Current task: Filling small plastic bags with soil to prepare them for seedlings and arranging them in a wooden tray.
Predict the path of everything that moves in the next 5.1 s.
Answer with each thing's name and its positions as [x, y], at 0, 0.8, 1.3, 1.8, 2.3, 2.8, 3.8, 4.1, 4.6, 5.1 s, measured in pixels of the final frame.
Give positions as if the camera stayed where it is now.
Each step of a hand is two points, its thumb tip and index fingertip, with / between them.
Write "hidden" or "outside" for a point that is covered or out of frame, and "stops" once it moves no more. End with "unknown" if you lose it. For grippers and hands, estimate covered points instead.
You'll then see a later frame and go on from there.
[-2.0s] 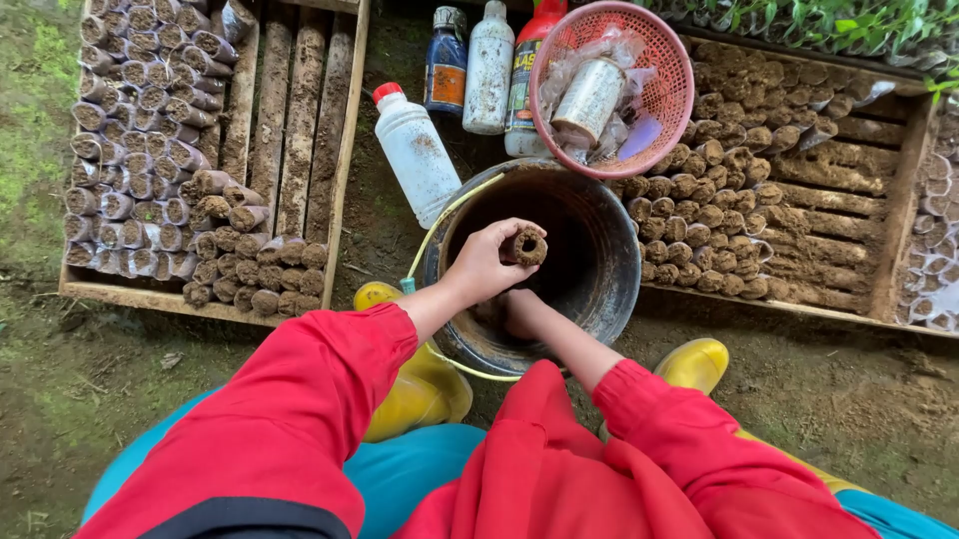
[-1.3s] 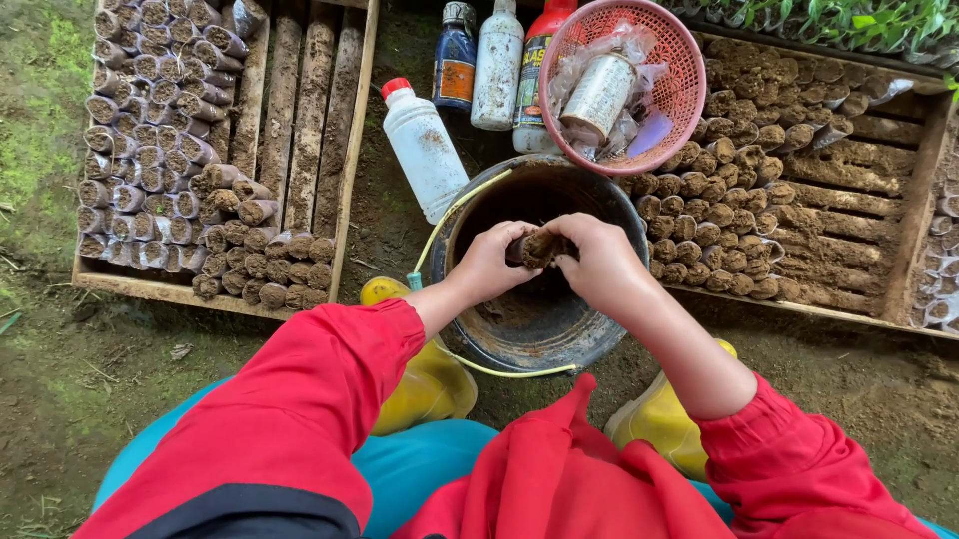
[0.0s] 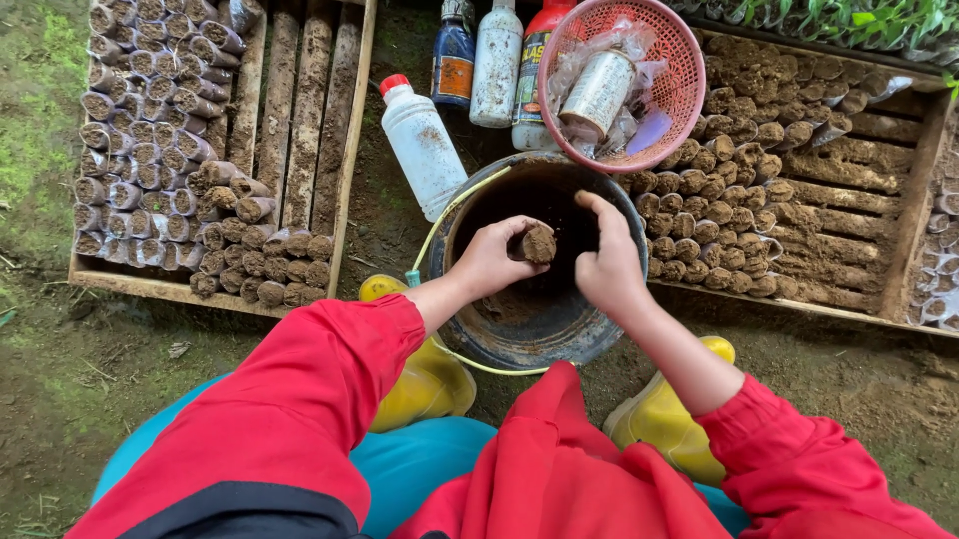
small plastic seedling bag: [535, 246] [533, 258] [534, 254] [522, 258] [534, 253] [561, 280] [806, 237] [761, 233] [756, 245] hidden
left hand: [549, 269]/[549, 229] [546, 285]/[549, 246] [545, 277]/[547, 246] [541, 281]/[544, 242] [548, 280]/[555, 223] [513, 315]/[543, 278] [558, 274]/[572, 254] [532, 278]/[542, 260] [521, 285]/[528, 265] [572, 274]/[553, 275]
right hand: [598, 260]/[581, 193] [535, 313]/[533, 312] [566, 257]/[544, 239] [552, 287]/[524, 242] [561, 289]/[534, 230] [610, 296]/[591, 285] [810, 251]/[804, 248] [775, 250]/[762, 238] [783, 256]/[754, 237] [778, 226]/[791, 226]

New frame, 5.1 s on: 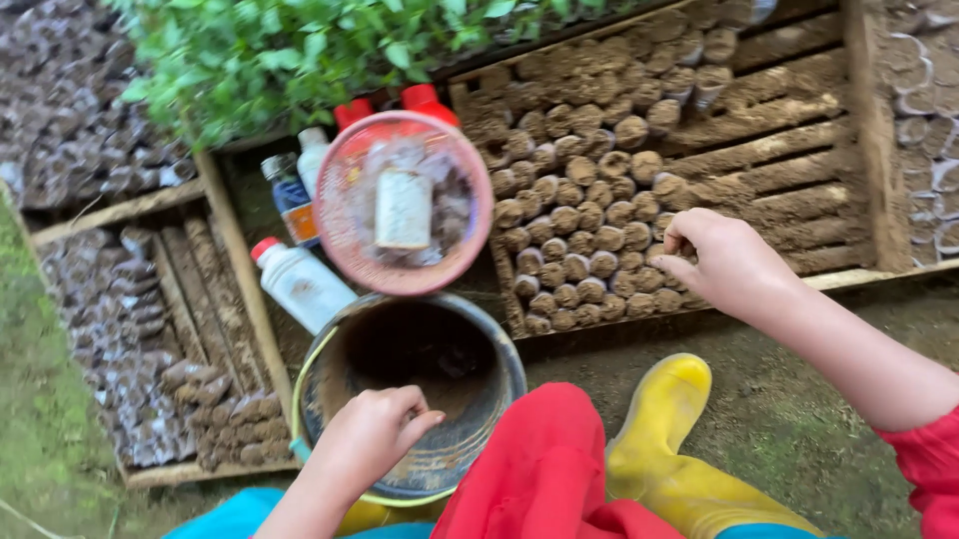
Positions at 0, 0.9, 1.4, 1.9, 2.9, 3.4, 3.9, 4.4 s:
small plastic seedling bag: hidden hidden [453, 322] [422, 393] [441, 353] [438, 373] [420, 368] [421, 370]
left hand: [433, 421]/[417, 427] [329, 524]/[335, 487] [375, 463]/[371, 435] [418, 416]/[410, 366] [430, 350]/[436, 326] [427, 385]/[426, 350] [404, 373]/[412, 376] [405, 378]/[409, 381]
right hand: [662, 264]/[680, 257] [500, 366]/[497, 344] [476, 338]/[466, 325] [445, 410]/[438, 389] [460, 373]/[458, 363] [457, 369]/[460, 365] [493, 316]/[493, 303] [480, 377]/[487, 354]

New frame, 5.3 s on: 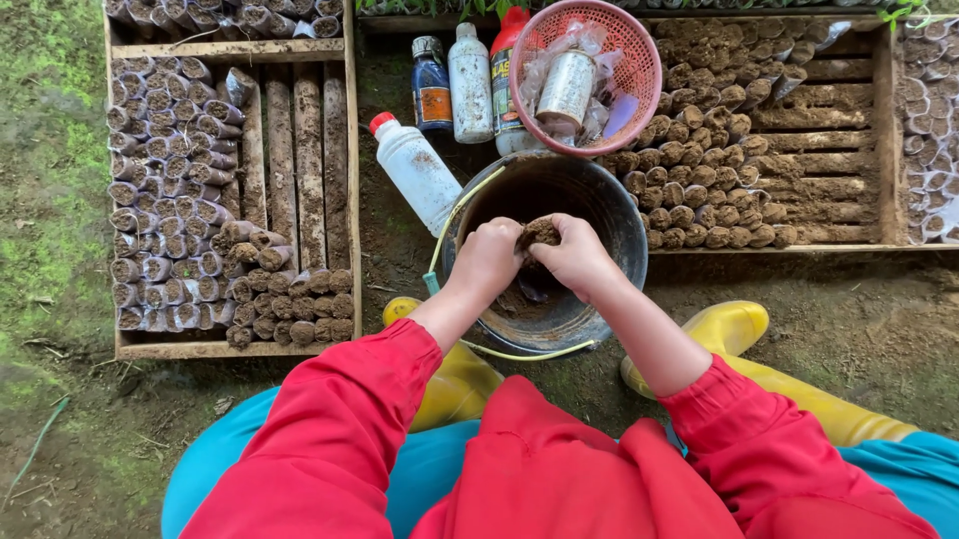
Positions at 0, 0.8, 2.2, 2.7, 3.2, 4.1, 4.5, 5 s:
left hand: [517, 252]/[519, 235] [505, 250]/[519, 236] [515, 258]/[526, 238] [514, 259]/[525, 239] [513, 262]/[525, 241] [523, 260]/[536, 240] [522, 261]/[536, 242] [528, 259]/[543, 237]
right hand: [528, 251]/[531, 230] [539, 266]/[544, 266] [542, 251]/[540, 232] [564, 250]/[556, 239] [524, 315]/[523, 305] [554, 257]/[556, 241] [547, 265]/[544, 242] [539, 249]/[541, 228]

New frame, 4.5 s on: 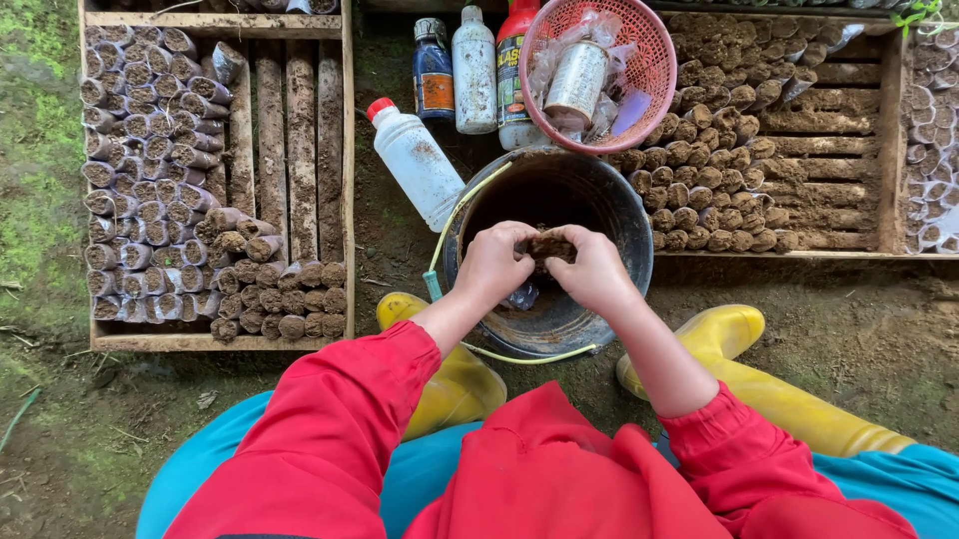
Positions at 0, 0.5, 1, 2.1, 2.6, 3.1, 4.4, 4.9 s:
small plastic seedling bag: [532, 249] [529, 249] [535, 242] [517, 222] [534, 232] [536, 233] [527, 228] [537, 232]
left hand: [524, 259]/[539, 240] [531, 258]/[547, 235] [546, 266]/[550, 223] [528, 240]/[527, 202] [542, 247]/[545, 213] [549, 254]/[546, 208] [544, 247]/[540, 212] [552, 250]/[549, 216]
right hand: [550, 264]/[547, 240] [541, 247]/[544, 224] [549, 240]/[551, 223] [507, 270]/[522, 260] [567, 247]/[560, 214] [583, 263]/[550, 199] [550, 253]/[562, 239] [575, 242]/[549, 204]

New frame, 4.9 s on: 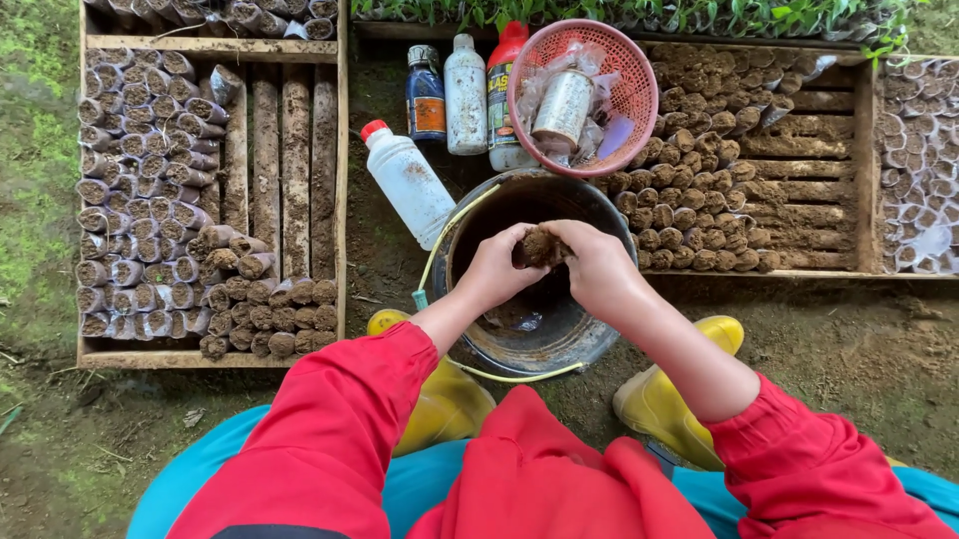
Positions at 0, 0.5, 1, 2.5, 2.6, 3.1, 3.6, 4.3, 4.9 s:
small plastic seedling bag: [532, 249] [528, 262] [575, 280] [747, 241] [748, 241] hidden hidden hidden hidden
small plastic seedling bag: hidden hidden hidden hidden hidden hidden hidden [509, 270] [507, 250]
left hand: [546, 266]/[544, 234] [548, 281]/[545, 224] [527, 313]/[559, 276] [539, 286]/[541, 277] [529, 286]/[532, 277] [463, 285]/[478, 240] [435, 350]/[438, 314] [448, 337]/[461, 301] [493, 244]/[485, 238]
right hand: [569, 258]/[544, 222] [565, 295]/[535, 239] [618, 319]/[602, 285] [767, 264]/[740, 239] [773, 262]/[746, 231] [737, 227]/[704, 216] [545, 258]/[553, 248] [518, 274]/[507, 253] [518, 255]/[500, 203]

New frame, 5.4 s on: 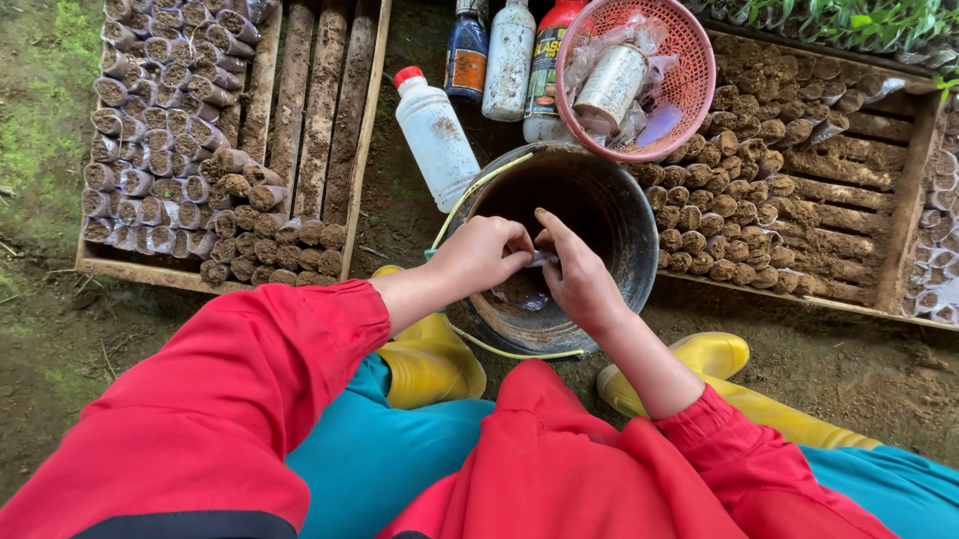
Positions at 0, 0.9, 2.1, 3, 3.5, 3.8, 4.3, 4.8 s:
small plastic seedling bag: [539, 259] [533, 240] [520, 243] [525, 248] [521, 255] [523, 252] [519, 235] [516, 241]
left hand: [523, 259]/[525, 255] [513, 254]/[515, 241] [506, 252]/[512, 240] [500, 244]/[502, 252] [500, 252]/[501, 257] [502, 256]/[503, 250] [504, 242]/[517, 234] [506, 253]/[519, 239]
right hand: [547, 266]/[541, 210] [528, 250]/[533, 264] [483, 296]/[499, 278] [526, 262]/[534, 239] [523, 272]/[527, 245] [516, 276]/[518, 241] [544, 238]/[545, 214] [508, 294]/[512, 281]

